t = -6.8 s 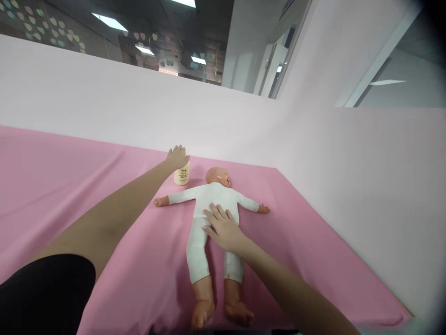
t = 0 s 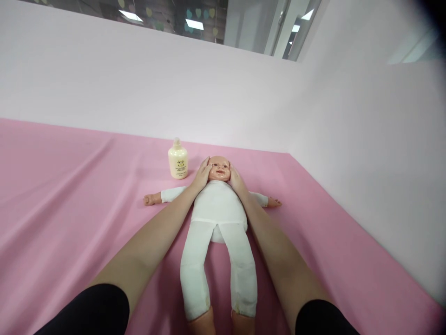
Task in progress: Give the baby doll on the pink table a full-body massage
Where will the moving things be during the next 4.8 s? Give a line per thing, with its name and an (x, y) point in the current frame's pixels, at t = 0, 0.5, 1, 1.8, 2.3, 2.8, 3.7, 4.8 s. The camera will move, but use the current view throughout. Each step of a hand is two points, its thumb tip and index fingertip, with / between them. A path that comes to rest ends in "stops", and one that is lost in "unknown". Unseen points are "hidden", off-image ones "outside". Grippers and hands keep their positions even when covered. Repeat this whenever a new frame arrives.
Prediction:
left hand: (211, 163)/(211, 156) (219, 166)/(209, 156) (217, 165)/(210, 156) (207, 164)/(210, 158) (219, 169)/(211, 157) (209, 163)/(210, 157) (218, 169)/(212, 157) (208, 163)/(211, 159)

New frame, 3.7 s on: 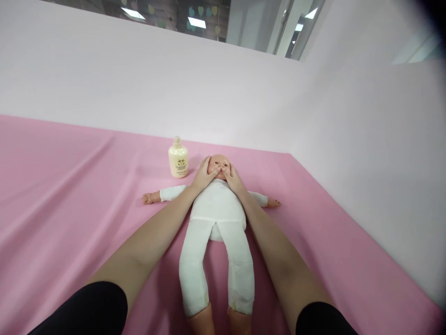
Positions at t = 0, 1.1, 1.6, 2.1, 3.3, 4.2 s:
left hand: (218, 168)/(212, 156) (208, 162)/(211, 158) (219, 169)/(210, 156) (218, 168)/(209, 156) (218, 171)/(210, 155) (208, 160)/(209, 156)
right hand: (223, 167)/(225, 161) (228, 167)/(224, 165) (221, 169)/(223, 163) (219, 172)/(224, 162) (221, 171)/(227, 162) (231, 163)/(223, 166)

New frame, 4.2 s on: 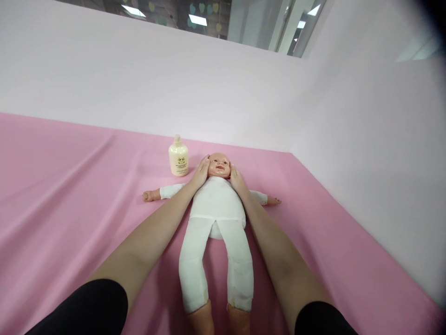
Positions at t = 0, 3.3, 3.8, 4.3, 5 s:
left hand: (208, 159)/(209, 154) (218, 170)/(207, 155) unknown

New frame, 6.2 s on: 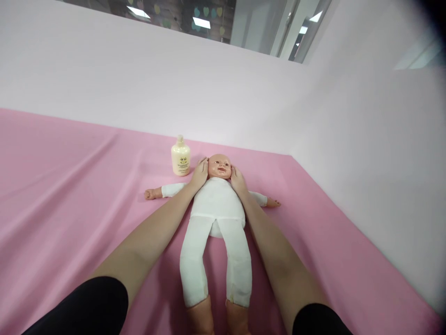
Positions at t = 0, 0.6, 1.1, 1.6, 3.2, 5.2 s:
left hand: (206, 161)/(210, 158) (207, 161)/(210, 158) (207, 161)/(210, 157) (206, 162)/(210, 158) (209, 173)/(213, 156) (212, 163)/(212, 156)
right hand: (231, 166)/(225, 167) (232, 167)/(226, 167) (233, 167)/(226, 170) (233, 168)/(226, 168) (228, 176)/(226, 162) unknown

